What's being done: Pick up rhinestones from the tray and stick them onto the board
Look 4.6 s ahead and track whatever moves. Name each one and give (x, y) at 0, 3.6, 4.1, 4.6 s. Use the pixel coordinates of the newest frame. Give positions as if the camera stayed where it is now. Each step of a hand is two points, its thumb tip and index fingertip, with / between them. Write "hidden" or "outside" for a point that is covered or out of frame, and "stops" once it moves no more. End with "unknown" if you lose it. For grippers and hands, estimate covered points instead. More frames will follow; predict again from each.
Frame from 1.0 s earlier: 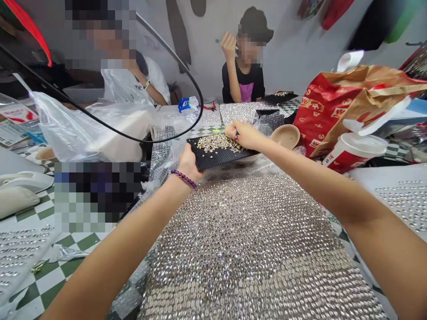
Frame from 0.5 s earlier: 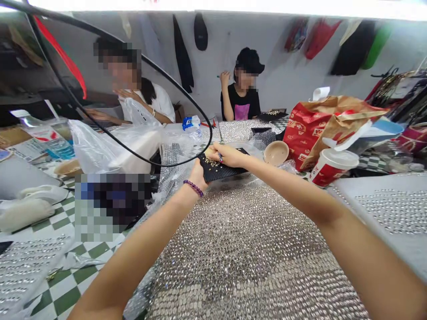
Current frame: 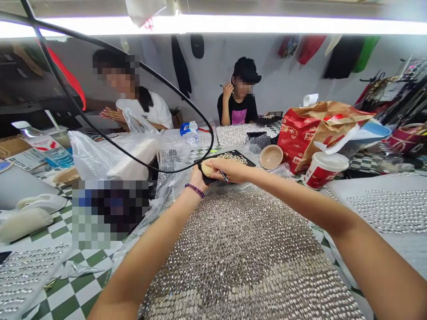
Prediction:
pale yellow oval brush: (208, 168) (216, 168) (244, 157) (203, 168)
dark picker pen with pink ends: (223, 175) (232, 176) (255, 162) (216, 172)
left hand: (204, 157)/(210, 158) (197, 161)/(211, 157) (194, 163)/(204, 159) (194, 164)/(207, 159)
right hand: (210, 180)/(215, 177) (221, 175)/(227, 172) (246, 160)/(253, 157) (209, 175)/(212, 170)

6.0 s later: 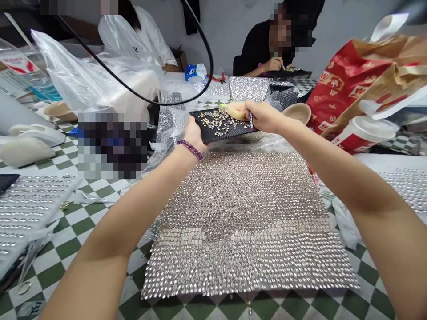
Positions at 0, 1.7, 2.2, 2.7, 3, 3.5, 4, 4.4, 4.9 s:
black grooved rhinestone tray: (223, 124) (225, 128) (224, 127) (222, 131) (220, 134) (206, 187) (204, 235) (193, 246) (182, 224)
pale yellow oval brush: (236, 110) (234, 100) (259, 111) (252, 115) (281, 103) (292, 131) stops
dark picker pen with pink ends: (252, 119) (250, 113) (264, 117) (262, 127) (289, 114) (318, 136) (340, 317) outside (260, 274)
right hand: (254, 120)/(249, 116) (254, 111)/(251, 108) (265, 117)/(263, 114) (265, 124)/(259, 123) (290, 116)/(286, 112) (302, 132)/(307, 132) (302, 261)/(298, 255) (229, 310)/outside (244, 252)/(237, 244)

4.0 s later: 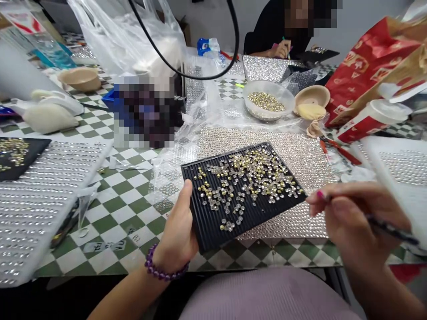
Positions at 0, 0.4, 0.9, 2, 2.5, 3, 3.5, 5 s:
black grooved rhinestone tray: (240, 192) (231, 200) (225, 180) (241, 195) (232, 200) (229, 203) (228, 204) hidden
dark picker pen with pink ends: (370, 220) (312, 238) (298, 211) (303, 200) (334, 205) (279, 197) (274, 199) (318, 185)
left hand: (193, 183)/(220, 178) (194, 201)/(208, 194) (202, 206)/(195, 175) (207, 166)/(244, 176) (197, 176)/(233, 181) (200, 174)/(233, 180) (202, 175)/(226, 180) unknown
right hand: (337, 196)/(337, 189) (288, 221)/(299, 233) (282, 198)/(276, 193) (280, 201)/(292, 201) (303, 187)/(301, 186) (253, 188)/(274, 206) (253, 192)/(274, 208) (301, 179)/(315, 192)

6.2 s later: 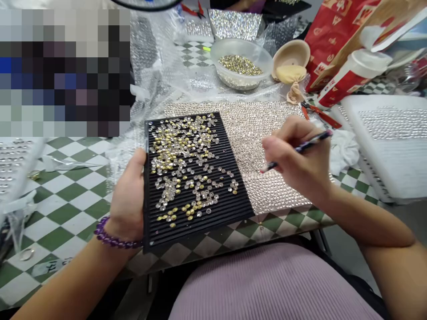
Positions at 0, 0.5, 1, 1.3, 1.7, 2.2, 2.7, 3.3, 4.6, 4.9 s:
dark picker pen with pink ends: (297, 151) (236, 154) (226, 158) (221, 158) (221, 157) (219, 160) (217, 162) (218, 168) (221, 164) (226, 155)
left hand: (146, 152)/(187, 149) (152, 150)/(194, 148) (147, 147)/(194, 141) (142, 147)/(191, 144) (143, 146)/(190, 141) (139, 145)/(190, 144) (140, 145)/(189, 143) (141, 145)/(190, 144) (142, 146)/(191, 145) (147, 147)/(191, 143)
right hand: (258, 145)/(282, 161) (203, 164)/(237, 169) (196, 170)/(231, 169) (192, 172)/(229, 168) (194, 169)/(231, 164) (193, 171)/(228, 166) (193, 172)/(225, 169) (194, 174)/(225, 172) (197, 170)/(231, 169) (195, 159)/(231, 162)

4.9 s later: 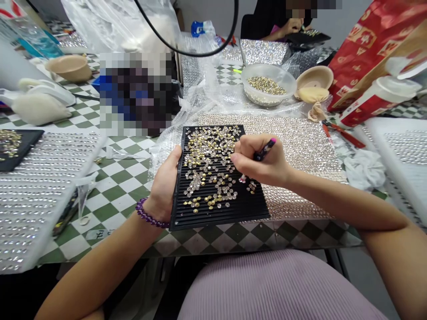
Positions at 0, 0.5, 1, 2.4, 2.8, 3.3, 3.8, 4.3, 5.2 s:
black grooved rhinestone tray: (217, 174) (195, 156) (193, 155) (210, 184) (204, 183) (208, 183) (205, 184) stops
dark picker pen with pink ends: (258, 157) (300, 163) (277, 170) (266, 176) (234, 180) (234, 185) (234, 199) (234, 204) (234, 207)
left hand: (188, 146)/(221, 147) (160, 131)/(173, 130) (159, 131)/(156, 129) (177, 159)/(210, 152) (163, 161)/(199, 151) (169, 160)/(204, 151) (165, 161)/(200, 150) (165, 162)/(199, 150) (167, 166)/(202, 155)
right hand: (232, 158)/(262, 164) (275, 154)/(293, 169) (260, 169)/(272, 178) (227, 173)/(253, 185) (211, 176)/(238, 188) (205, 192)/(228, 194) (206, 194)/(240, 207) (214, 196)/(245, 211) (218, 197)/(247, 212)

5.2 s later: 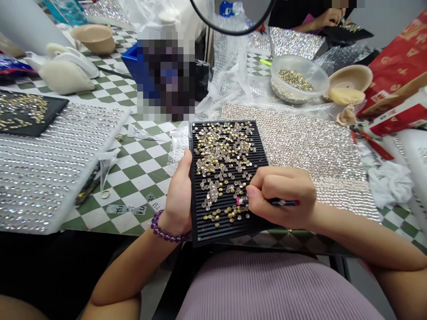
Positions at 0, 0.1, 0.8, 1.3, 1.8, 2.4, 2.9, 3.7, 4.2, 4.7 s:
right hand: (250, 189)/(284, 209) (253, 186)/(289, 206) (251, 189)/(284, 207) (250, 186)/(284, 204) (250, 187)/(283, 205) (247, 188)/(275, 208) (247, 189)/(276, 208) (243, 193)/(270, 211) (247, 191)/(276, 211) (247, 192)/(278, 214)

